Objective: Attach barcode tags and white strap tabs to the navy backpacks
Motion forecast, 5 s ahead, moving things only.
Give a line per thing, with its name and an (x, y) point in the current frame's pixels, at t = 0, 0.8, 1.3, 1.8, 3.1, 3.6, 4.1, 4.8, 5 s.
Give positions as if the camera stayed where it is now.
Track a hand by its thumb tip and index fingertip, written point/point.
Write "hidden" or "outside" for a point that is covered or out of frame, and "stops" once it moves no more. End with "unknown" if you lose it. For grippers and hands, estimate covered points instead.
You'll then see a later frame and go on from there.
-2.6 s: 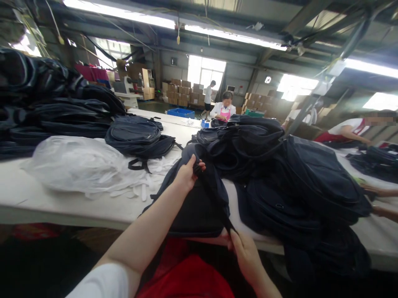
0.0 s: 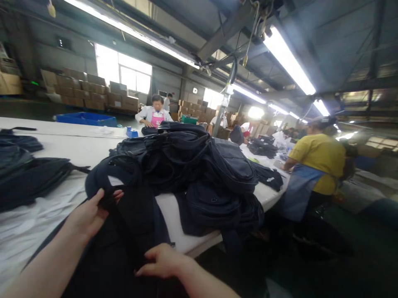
navy backpack: (112, 244) (108, 259) (88, 281) (39, 278) (52, 288) (68, 275) (83, 266) outside outside
left hand: (108, 191)/(116, 190) (123, 208)/(133, 210) outside (133, 231)/(148, 231) (140, 261)/(166, 294) (125, 262)/(147, 256) (119, 267)/(132, 267) (106, 202)/(108, 213) (85, 206)/(95, 226)
right hand: (137, 278)/(151, 272) (139, 282)/(147, 283) unknown

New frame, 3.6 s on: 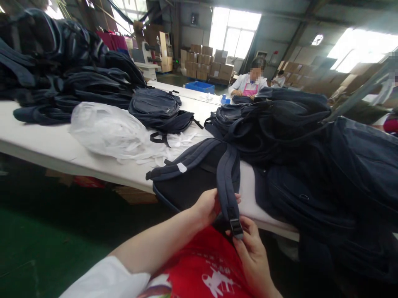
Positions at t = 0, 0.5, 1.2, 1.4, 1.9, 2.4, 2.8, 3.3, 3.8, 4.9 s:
navy backpack: (199, 175) (202, 176) (199, 194) (203, 190) (201, 185) (199, 180) (203, 180) (203, 177) (202, 177) hidden
left hand: (224, 190)/(237, 196) (216, 189)/(224, 195) (230, 144)/(227, 152) (226, 139)/(224, 156) (232, 170)/(242, 178) (221, 168)/(238, 180) (214, 183)/(221, 190) (211, 181)/(218, 188) (213, 190)/(220, 196) unknown
right hand: (234, 237)/(227, 234) (232, 228)/(226, 223) (230, 184)/(229, 176) (237, 156)/(233, 161) (243, 162)/(239, 166) (227, 205)/(227, 212) (216, 213)/(217, 220) (221, 197)/(218, 199) (219, 200)/(218, 200) (165, 163)/(166, 159)

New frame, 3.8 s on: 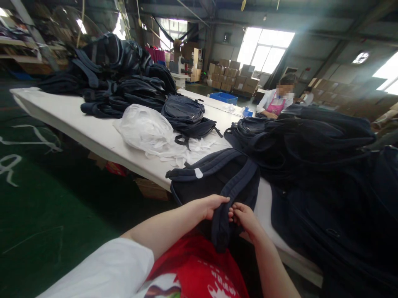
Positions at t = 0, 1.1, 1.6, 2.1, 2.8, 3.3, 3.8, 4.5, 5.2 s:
white strap tab: hidden (179, 163) (172, 164) (198, 138) (240, 213) (249, 229) (221, 194) (219, 190) (228, 200)
right hand: (232, 211)/(230, 211) (184, 164)/(185, 161) (179, 164)/(173, 163) (195, 135)/(198, 139) (239, 211)/(242, 217) (230, 209)/(234, 212) (227, 201)/(228, 204) (233, 203)/(234, 205) (230, 202)/(229, 202)

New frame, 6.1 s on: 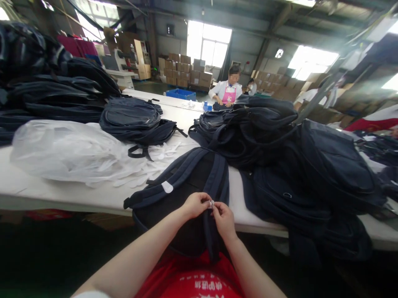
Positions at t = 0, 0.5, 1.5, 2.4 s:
navy backpack: (185, 195) (196, 181) (184, 190) (185, 193)
right hand: (213, 205)/(211, 206) (216, 205)/(214, 207) (212, 208)/(211, 207) (219, 203)/(218, 212)

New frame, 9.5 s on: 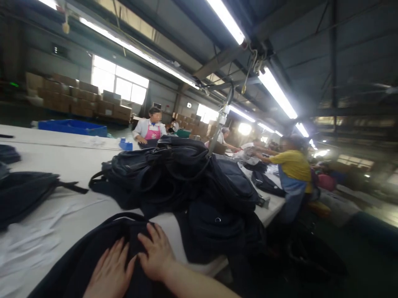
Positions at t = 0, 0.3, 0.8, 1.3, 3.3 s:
navy backpack: (109, 265) (111, 263) (112, 262) (111, 264) (119, 258)
right hand: (139, 258)/(139, 235) (138, 260)/(139, 236) (137, 258)/(140, 236) (138, 259)/(140, 236) (242, 198)/(245, 194)

